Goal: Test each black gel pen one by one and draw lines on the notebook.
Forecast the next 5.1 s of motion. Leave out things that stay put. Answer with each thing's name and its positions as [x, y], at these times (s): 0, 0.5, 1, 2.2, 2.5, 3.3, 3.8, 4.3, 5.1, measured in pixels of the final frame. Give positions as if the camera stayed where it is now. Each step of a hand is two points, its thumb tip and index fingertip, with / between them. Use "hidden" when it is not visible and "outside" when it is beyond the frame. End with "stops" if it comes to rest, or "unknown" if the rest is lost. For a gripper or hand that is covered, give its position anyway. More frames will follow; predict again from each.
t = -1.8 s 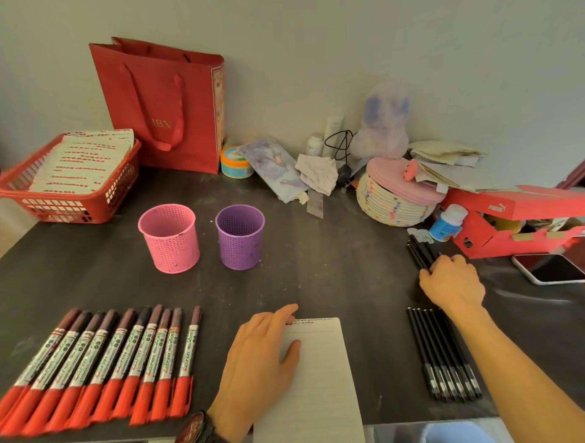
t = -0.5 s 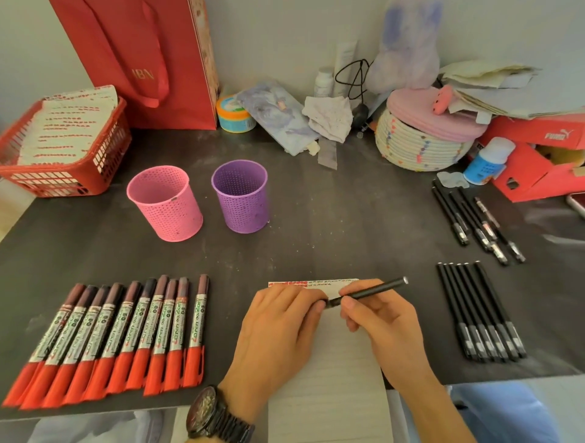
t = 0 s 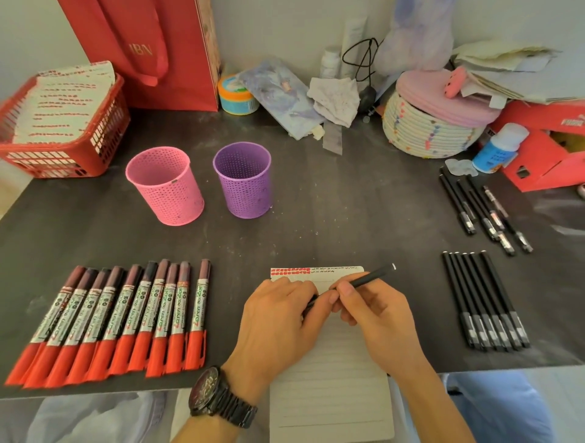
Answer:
black gel pen: [352, 286] [402, 267] [390, 252] [381, 252] [382, 251] [386, 273] [387, 276] [364, 279] [389, 272]
left hand: [327, 285]/[306, 312] [338, 300]/[306, 296] [334, 302]/[306, 294] [333, 300]/[305, 294] [334, 300]/[306, 294] [314, 278]/[319, 271] [314, 283]/[318, 262] [319, 288]/[322, 274] [323, 295]/[321, 258]
right hand: [342, 284]/[331, 285] [384, 254]/[386, 259] [349, 237]/[357, 258] [347, 245]/[352, 262] [348, 246]/[354, 262] [368, 260]/[361, 269] [367, 264]/[360, 275] [350, 268]/[342, 277] [349, 266]/[347, 271]

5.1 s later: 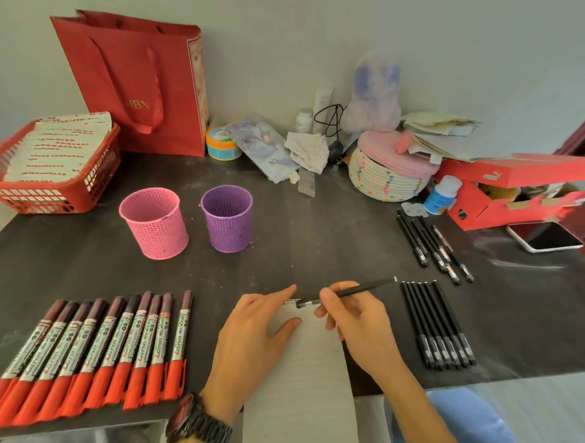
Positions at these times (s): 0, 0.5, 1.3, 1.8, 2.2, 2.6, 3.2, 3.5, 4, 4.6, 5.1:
black gel pen: [347, 291] [490, 310] [461, 322] [454, 317] stops
black gel pen: [411, 241] [411, 241] [411, 241] [411, 239] [404, 238] [293, 292] [327, 312] [329, 312] [366, 297] [352, 273] [345, 274]
left hand: [297, 321]/[295, 287] [298, 320]/[294, 292] [298, 319]/[292, 290] [295, 315]/[287, 286] [293, 313]/[288, 290] [286, 303]/[290, 305] [303, 317]/[298, 326] [310, 317]/[281, 345] [308, 322]/[288, 319] [308, 323]/[294, 300] [306, 323]/[291, 305]
right hand: [319, 293]/[318, 297] [472, 315]/[481, 305] [458, 316]/[456, 310] [417, 250]/[428, 251] [410, 250]/[415, 254] [286, 330]/[279, 318] [318, 306]/[306, 308] [322, 306]/[310, 312] [369, 288]/[353, 293] [320, 258]/[322, 274] [316, 267]/[320, 284]

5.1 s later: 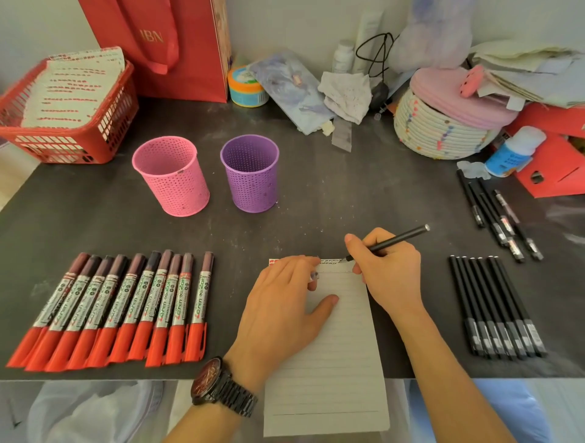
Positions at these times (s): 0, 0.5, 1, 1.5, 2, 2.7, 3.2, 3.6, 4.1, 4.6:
black gel pen: [384, 244] [383, 244] [384, 243] [401, 245] [399, 273] [399, 278] [391, 277] [379, 276] [363, 276] [457, 263]
left hand: [335, 296]/[319, 275] [335, 296]/[317, 280] [336, 296]/[315, 282] [330, 284]/[320, 274] [324, 276]/[321, 277] [322, 281]/[330, 263] [321, 281]/[331, 258] [321, 279]/[326, 264] [324, 286]/[328, 267] [332, 299]/[324, 254]
right hand: [350, 234]/[353, 253] [349, 235]/[352, 254] [350, 236]/[352, 254] [368, 222]/[363, 246] [386, 262]/[373, 271] [381, 269]/[371, 275] [376, 266]/[367, 274] [368, 268]/[359, 270] [354, 270]/[344, 268] [421, 256]/[409, 263]

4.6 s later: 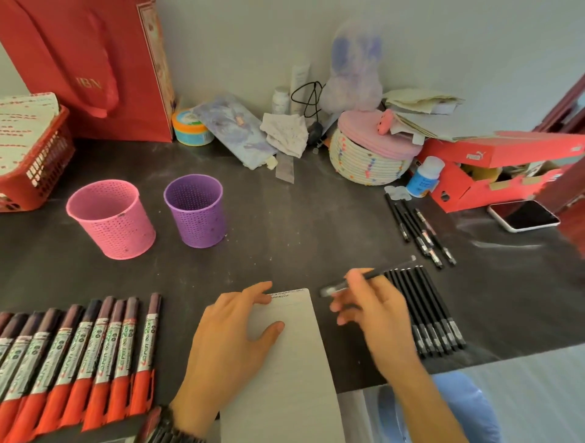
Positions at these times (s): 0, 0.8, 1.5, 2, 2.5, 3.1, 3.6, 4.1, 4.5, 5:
black gel pen: [367, 277] [452, 296] [446, 305] stops
black gel pen: [397, 217] [397, 217] [397, 217] [398, 216] [390, 217] [316, 290] [313, 311] [344, 299] [338, 265] [331, 271]
left hand: [282, 324]/[272, 281] [278, 320]/[266, 281] [278, 319]/[264, 281] [276, 319]/[270, 286] [277, 317]/[274, 297] [290, 325]/[282, 300] [281, 315]/[275, 324] [295, 325]/[261, 330] [295, 331]/[274, 309] [292, 329]/[266, 312]
right hand: [354, 273]/[346, 281] [449, 301]/[452, 291] [440, 294]/[447, 299] [394, 227]/[405, 218] [393, 226]/[400, 222] [292, 306]/[292, 295] [292, 307]/[286, 309] [336, 290]/[323, 300] [309, 252]/[313, 272] [302, 261]/[307, 278]

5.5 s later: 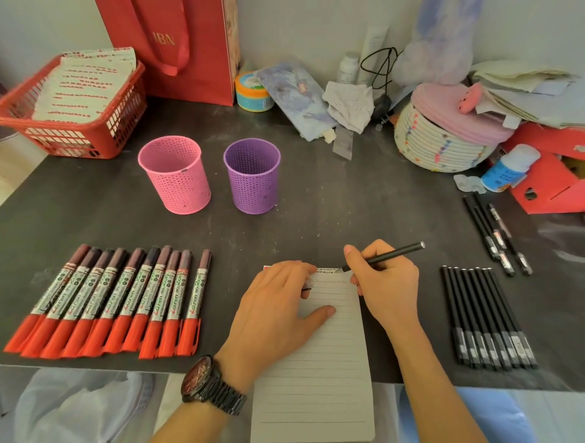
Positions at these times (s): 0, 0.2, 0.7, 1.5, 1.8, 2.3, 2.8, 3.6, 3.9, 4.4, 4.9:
black gel pen: [381, 258] [380, 258] [381, 258] [382, 258] [406, 254] [422, 313] [402, 367] [376, 373] [368, 378] [393, 360] [570, 297]
left hand: [333, 309]/[312, 285] [334, 309]/[311, 286] [333, 308]/[306, 297] [334, 308]/[311, 292] [334, 300]/[321, 267] [289, 291]/[305, 296] [304, 328]/[311, 318] [317, 345]/[325, 330] [320, 355]/[329, 339] [337, 348]/[346, 330] [298, 298]/[293, 271]
right hand: [349, 245]/[355, 264] [349, 246]/[354, 266] [351, 246]/[354, 265] [352, 244]/[356, 263] [383, 230]/[372, 252] [405, 294]/[391, 300] [389, 340]/[369, 348] [366, 352]/[355, 355] [353, 351]/[347, 358] [354, 348]/[343, 334] [528, 300]/[529, 300]

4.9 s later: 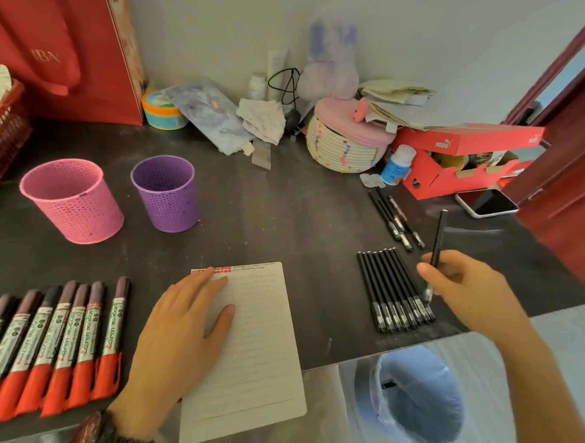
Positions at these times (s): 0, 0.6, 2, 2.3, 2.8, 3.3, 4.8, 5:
black gel pen: [436, 256] [421, 283] [413, 285] stops
black gel pen: [384, 216] [384, 216] [385, 213] [383, 198] [298, 295] [299, 302] [304, 258] [305, 257]
left hand: [229, 306]/[223, 282] [228, 310]/[225, 284] [228, 309]/[225, 284] [228, 307]/[225, 283] [225, 305]/[225, 283] [271, 311]/[269, 306] [269, 330]/[247, 326] [267, 328]/[245, 328]
right hand: [419, 267]/[420, 267] [420, 283]/[420, 278] [391, 224]/[397, 222] [383, 215]/[386, 208] [281, 308]/[279, 299] [291, 294]/[281, 300] [285, 247]/[291, 270] [288, 251]/[293, 270]

